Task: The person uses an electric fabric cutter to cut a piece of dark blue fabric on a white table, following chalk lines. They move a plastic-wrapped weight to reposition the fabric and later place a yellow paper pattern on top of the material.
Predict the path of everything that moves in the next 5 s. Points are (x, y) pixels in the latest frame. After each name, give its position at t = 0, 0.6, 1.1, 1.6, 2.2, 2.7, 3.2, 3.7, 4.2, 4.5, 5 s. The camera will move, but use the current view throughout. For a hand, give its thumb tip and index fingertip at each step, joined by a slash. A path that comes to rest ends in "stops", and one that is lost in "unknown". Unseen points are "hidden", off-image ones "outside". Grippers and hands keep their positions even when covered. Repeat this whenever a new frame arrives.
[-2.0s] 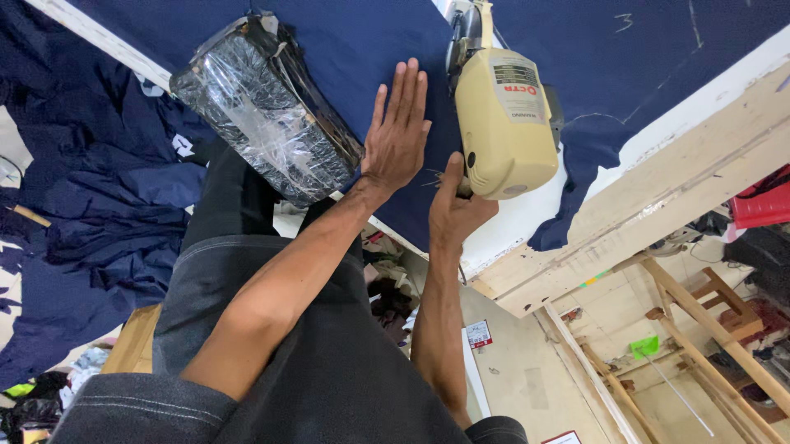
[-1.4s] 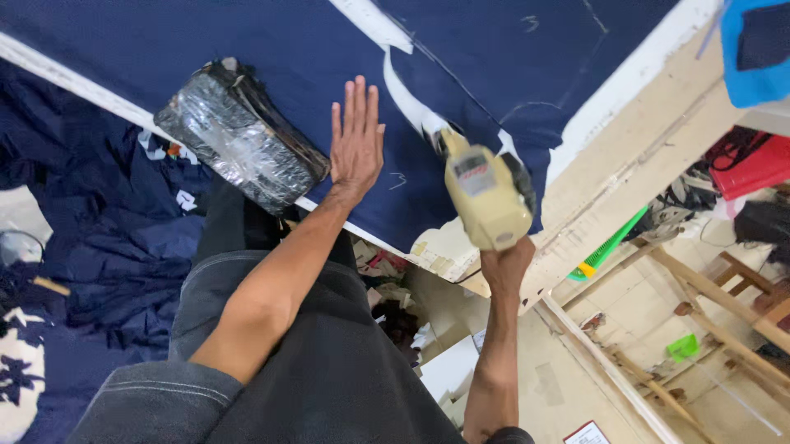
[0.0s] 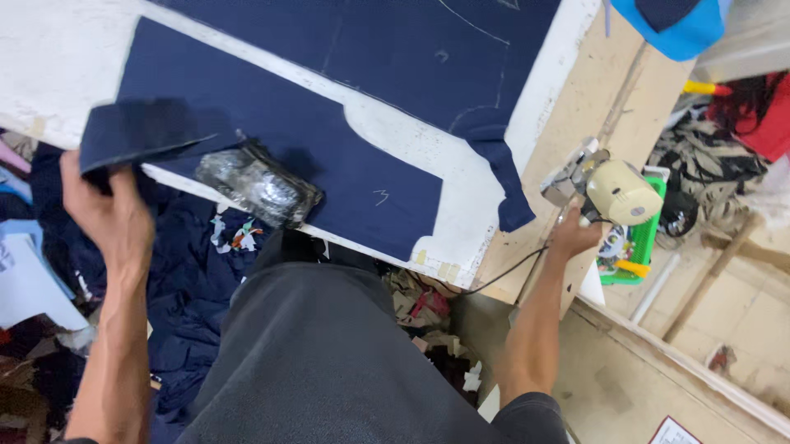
cream electric fabric cutter: (607, 189) (573, 183) stops
black plastic-wrapped weight: (259, 184) (259, 184) (221, 169) (238, 101) outside outside stops
cut navy fabric panel: (278, 138) (278, 138) (278, 138) (278, 138) (278, 138) (278, 138) (268, 159) (273, 165) (208, 127) (39, 38) outside
left hand: (124, 165)/(119, 157) (163, 304)/(119, 304) (113, 205)/(105, 190) (100, 126)/(102, 109) (118, 125)/(120, 106) (233, 113)/(243, 91) (293, 131)/(301, 100) (293, 137)/(302, 112) (195, 79)/(211, 73) outside outside
right hand: (574, 204)/(588, 205) (418, 196)/(429, 189) (212, 214)/(192, 147) (218, 136)/(232, 70) (264, 5)/outside (308, 202)/(312, 211) (283, 220)/(284, 231) (293, 212)/(298, 222) (246, 184)/(235, 165) (149, 91)/(155, 80) outside

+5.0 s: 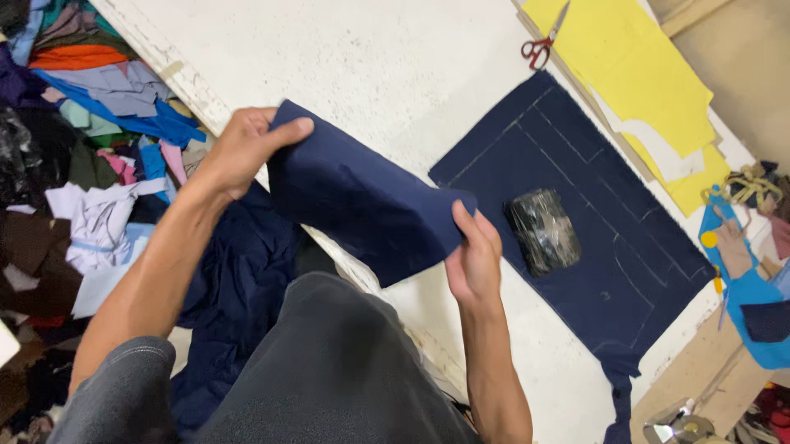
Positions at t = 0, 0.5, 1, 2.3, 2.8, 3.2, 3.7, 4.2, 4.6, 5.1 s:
cut navy fabric panel: (364, 197) (326, 2) (261, 32) hidden hidden hidden hidden hidden hidden hidden
large chalk-marked navy fabric: (574, 222) (574, 222) (574, 222) (574, 222) (574, 222) (574, 222) (574, 222) (574, 222) (523, 252) (528, 260)
left hand: (308, 127)/(316, 134) outside (184, 12)/outside (351, 139)/(348, 103) (367, 304)/(362, 273) (381, 362)/(386, 334) (418, 381)/(425, 365) outside/(505, 436) outside outside/(548, 435)
right hand: (461, 206)/(445, 199) outside (278, 84)/(282, 94) (410, 315)/(410, 312) (437, 407)/(436, 400) outside outside outside outside outside

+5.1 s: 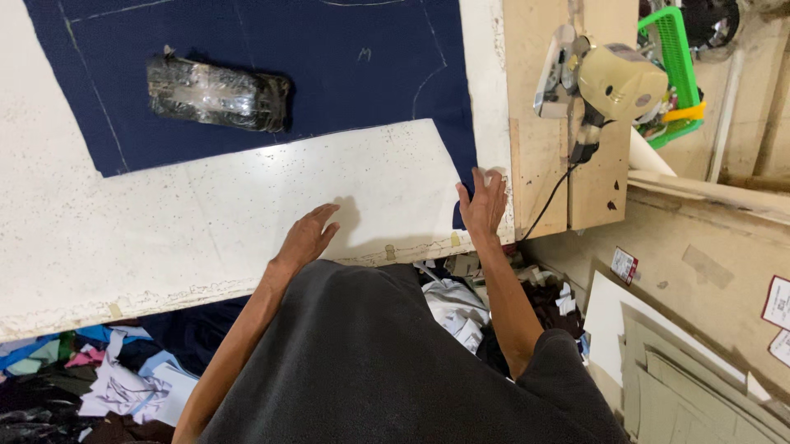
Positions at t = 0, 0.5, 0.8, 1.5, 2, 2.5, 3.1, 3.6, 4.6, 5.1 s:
black plastic-wrapped weight: (219, 95) (219, 95) (227, 73) outside outside outside stops
large chalk-marked navy fabric: (265, 68) (277, 6) stops
left hand: (337, 225)/(337, 208) (304, 216)/(299, 199) (261, 166)/(237, 142) (230, 106)/(206, 92) outside outside outside outside outside (131, 34)/(156, 20)
right hand: (459, 186)/(476, 167) (367, 137)/(381, 112) (231, 121)/(216, 47) outside outside outside outside outside outside outside

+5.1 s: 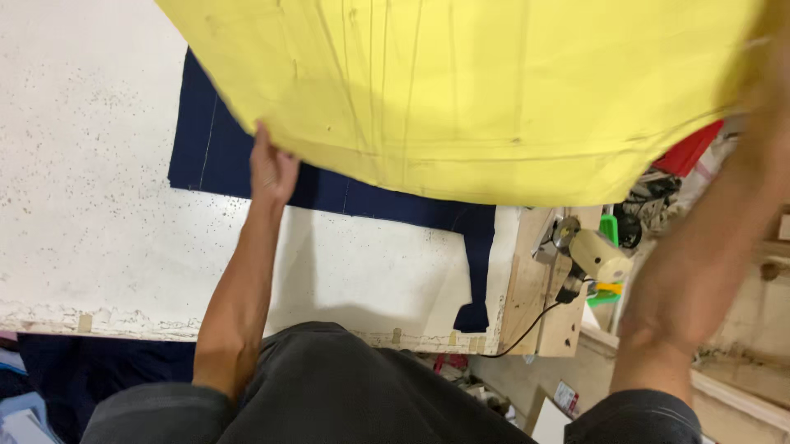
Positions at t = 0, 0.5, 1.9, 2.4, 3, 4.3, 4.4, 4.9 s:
yellow paper pattern: (457, 86) (356, 142) (341, 164) (339, 167) (359, 168) (342, 164) stops
left hand: (261, 123)/(276, 114) (227, 182)/(211, 179) (212, 189)/(199, 196) (211, 188)/(196, 196) (221, 186)/(207, 193) (209, 190)/(203, 195) stops
right hand: (658, 51)/(683, 60) (511, 139)/(514, 143) (481, 194)/(484, 192) (480, 198)/(484, 197) (484, 198)/(490, 197) (482, 193)/(487, 191) (483, 194)/(488, 192) (495, 186)/(493, 185)

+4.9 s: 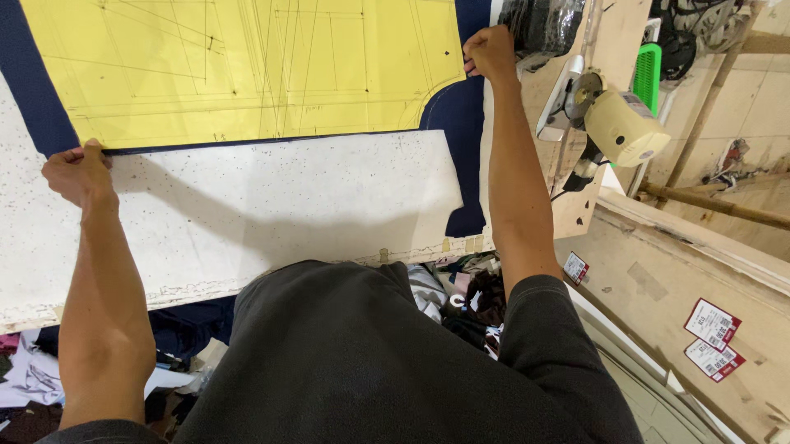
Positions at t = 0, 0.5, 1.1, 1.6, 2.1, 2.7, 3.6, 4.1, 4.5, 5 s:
large chalk-marked navy fabric: (272, 141) (272, 141) (272, 141) (272, 141) (272, 141) (272, 141) outside outside (273, 16) (274, 40)
yellow paper pattern: (253, 59) (257, 39) outside outside outside hidden hidden hidden hidden hidden
left hand: (92, 141)/(88, 149) (96, 127)/(90, 137) outside unknown
right hand: (469, 48)/(466, 47) (451, 58)/(465, 57) outside outside outside (521, 94)/(532, 92) (485, 103)/(493, 113) (475, 113)/(479, 115) (473, 151)/(476, 149) (475, 168)/(481, 166)

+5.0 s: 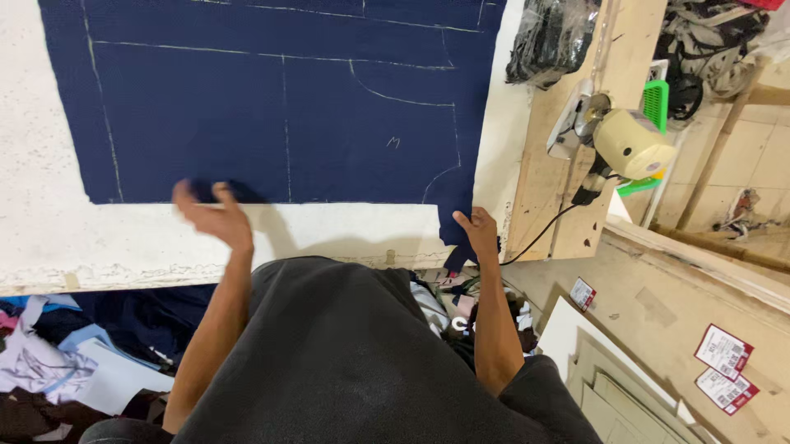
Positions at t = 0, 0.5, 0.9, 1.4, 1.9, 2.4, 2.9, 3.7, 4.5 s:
cream electric fabric cutter: (621, 141) (621, 141) (621, 141) (621, 141) (621, 141) (621, 141) (621, 141) (575, 144) (428, 312)
black plastic-wrapped weight: (554, 35) (547, 39) (502, 74) (170, 153) (112, 148) (114, 142) (132, 155) (204, 173) (204, 173)
large chalk-marked navy fabric: (281, 84) (267, 115) stops
left hand: (218, 186)/(186, 185) (328, 199)/(311, 168) (299, 217)/(279, 188) (225, 215)/(195, 197) (218, 214)/(196, 193) (220, 217)/(186, 192) (234, 218)/(203, 190) (299, 261)/(299, 243) (345, 215)/(349, 212)
right hand: (458, 212)/(464, 211) (522, 52)/(587, 29) (485, 95)/(536, 31) (221, 192)/(170, 131) (166, 182)/(105, 131) (160, 175)/(114, 122) (178, 182)/(186, 129) (545, 159)/(569, 160) (396, 322)/(412, 321)

